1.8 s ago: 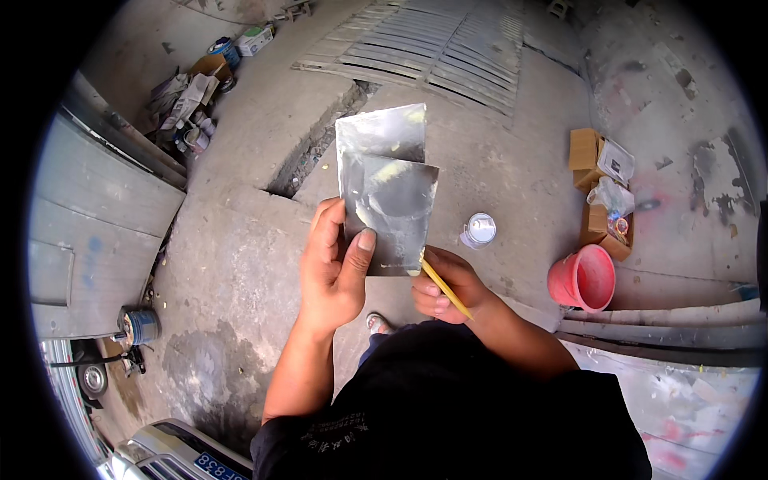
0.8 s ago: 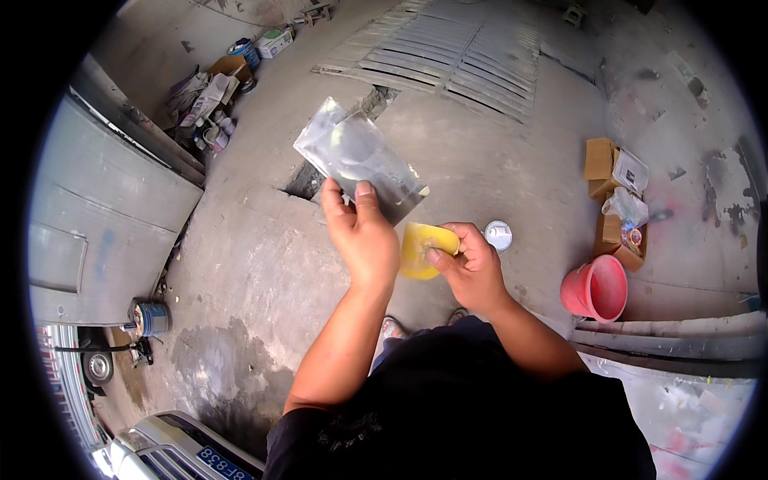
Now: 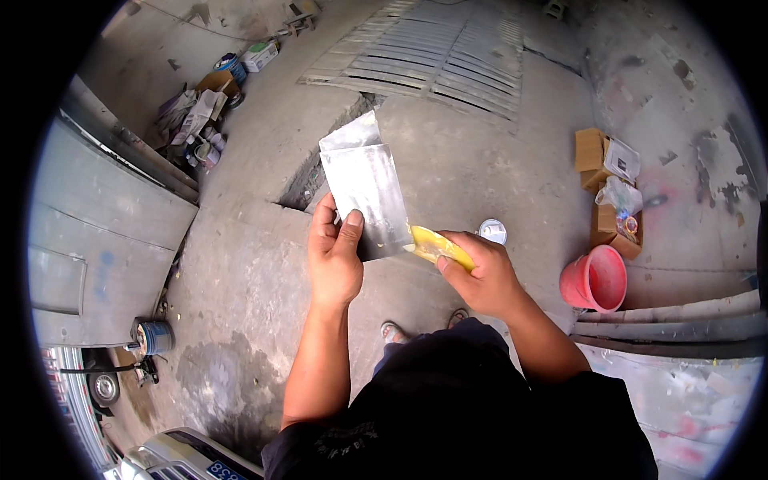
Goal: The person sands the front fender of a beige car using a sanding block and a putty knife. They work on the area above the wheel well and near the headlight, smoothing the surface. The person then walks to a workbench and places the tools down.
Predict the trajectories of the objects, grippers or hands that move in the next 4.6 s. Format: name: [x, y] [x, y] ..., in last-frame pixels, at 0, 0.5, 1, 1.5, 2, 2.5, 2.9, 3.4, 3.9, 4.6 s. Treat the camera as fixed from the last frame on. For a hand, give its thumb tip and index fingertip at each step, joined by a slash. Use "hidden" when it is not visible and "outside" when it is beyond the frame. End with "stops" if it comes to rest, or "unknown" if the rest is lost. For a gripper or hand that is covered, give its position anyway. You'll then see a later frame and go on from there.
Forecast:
steel putty scraper blade: [367, 202] [400, 214] [408, 212] [395, 206] [383, 213] [378, 204] [372, 201] [447, 219] [374, 162] [375, 185]
steel putty scraper blade: [354, 134] [390, 142] [399, 139] [384, 135] [371, 152] [365, 138] [369, 133] [451, 145] [329, 121] [347, 142]
yellow plastic spreader: [440, 247] [450, 259] [460, 258] [454, 255] [449, 252] [452, 246] [495, 252] [485, 272] [434, 245] [425, 254]
left hand: [355, 212]/[351, 187] [381, 226]/[374, 196] [388, 226]/[384, 197] [381, 217]/[375, 188] [368, 218]/[371, 201] [366, 211]/[364, 187] [357, 209]/[361, 186] [428, 229]/[431, 199] [363, 181]/[355, 163] [363, 196]/[362, 179]
right hand: [444, 261]/[436, 236] [439, 268]/[437, 245] [452, 267]/[448, 242] [455, 262]/[446, 238] [460, 264]/[447, 238] [466, 261]/[450, 236] [502, 217]/[482, 214] [460, 223]/[431, 222] [443, 251]/[457, 240] [438, 259]/[446, 246]

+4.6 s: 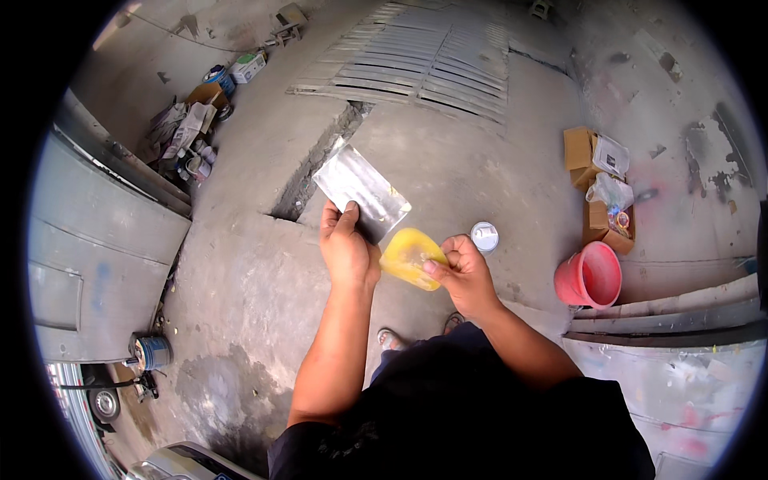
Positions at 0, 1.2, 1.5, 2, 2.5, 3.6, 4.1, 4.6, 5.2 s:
steel putty scraper blade: [362, 192] [366, 232] [371, 250] [395, 235] [436, 164] [335, 2] outside outside outside
steel putty scraper blade: [334, 151] [355, 197] [364, 222] [389, 218] [433, 148] [365, 26] [344, 7] outside outside
yellow plastic spreader: [414, 258] [474, 256] [496, 264] [488, 236] [488, 236] hidden hidden hidden hidden
left hand: [351, 203]/[350, 187] [357, 236]/[356, 221] [367, 252]/[361, 243] [393, 232]/[391, 233] [436, 162]/[436, 161] [336, 5]/[328, 2] outside outside outside
right hand: [428, 263]/[435, 249] [476, 275]/[469, 274] [493, 282]/[489, 283] [478, 257]/[478, 258] [462, 217]/[456, 212] [367, 24]/[366, 20] [344, 4]/[341, 5] outside outside

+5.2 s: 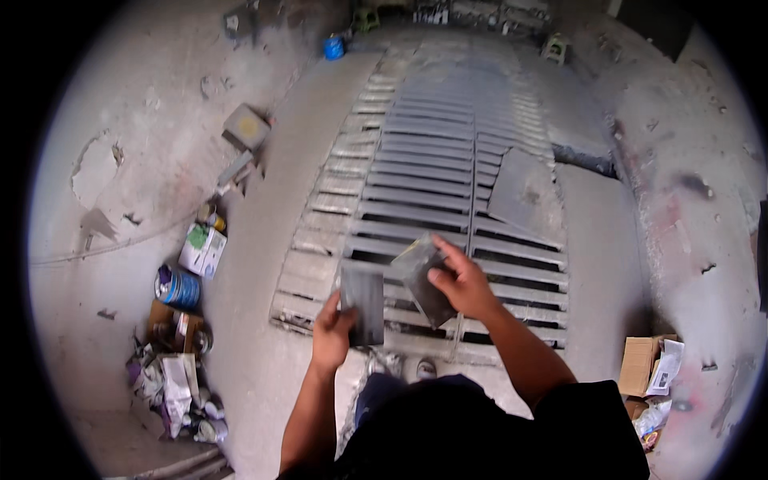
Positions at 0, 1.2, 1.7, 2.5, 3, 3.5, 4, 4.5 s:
steel putty scraper blade: [362, 305] [456, 78] [463, 56] [481, 28] [470, 21] [475, 11] [484, 8] [479, 2]
steel putty scraper blade: [426, 281] [466, 82] [484, 57] [491, 25] [486, 18] [482, 13] [490, 11] [485, 8]
left hand: [354, 313]/[355, 287] [447, 71]/[451, 79] [458, 52]/[461, 55] [478, 27]/[480, 27] [468, 19]/[468, 20] [475, 11]/[473, 10] [483, 7]/[483, 8] [478, 2]/[477, 2]
right hand: [432, 273]/[434, 237] [463, 80]/[459, 78] [487, 56]/[487, 52] [493, 26]/[490, 22] [487, 18]/[489, 17] [485, 16]/[483, 12] [490, 9]/[489, 11] [486, 6]/[489, 9]

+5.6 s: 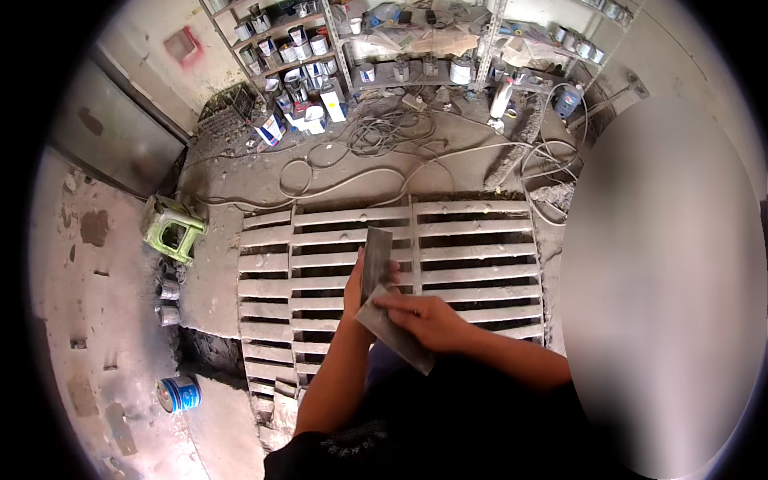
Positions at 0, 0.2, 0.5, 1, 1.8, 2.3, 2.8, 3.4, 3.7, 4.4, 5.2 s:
steel putty scraper blade: [377, 262] [366, 214] [366, 123] [338, 94] [326, 61] [314, 87] [324, 122] [333, 112] [334, 113] [328, 115] [315, 51]
steel putty scraper blade: [394, 330] [392, 187] [374, 143] [372, 70] [322, 47] hidden hidden hidden hidden hidden hidden
black smartphone: hidden [401, 17] [401, 17] [401, 17] [401, 17] [401, 17] [404, 23] hidden hidden [403, 22] outside
left hand: [358, 256]/[388, 259] [348, 186]/[374, 185] [348, 121]/[373, 122] [334, 84]/[324, 92] [319, 59]/[323, 58] [308, 83]/[307, 87] [322, 119]/[320, 124] [331, 109]/[328, 116] [332, 110]/[329, 116] [325, 112]/[311, 117] [305, 51]/[313, 49]
right hand: [394, 304]/[378, 289] [393, 173]/[382, 163] [376, 129]/[365, 124] [370, 62]/[360, 64] [332, 45]/[332, 47] [379, 53]/[381, 55] [406, 35]/[416, 34] [404, 34]/[414, 29] [404, 35]/[414, 29] [403, 31]/[410, 23] [343, 16]/[335, 3]

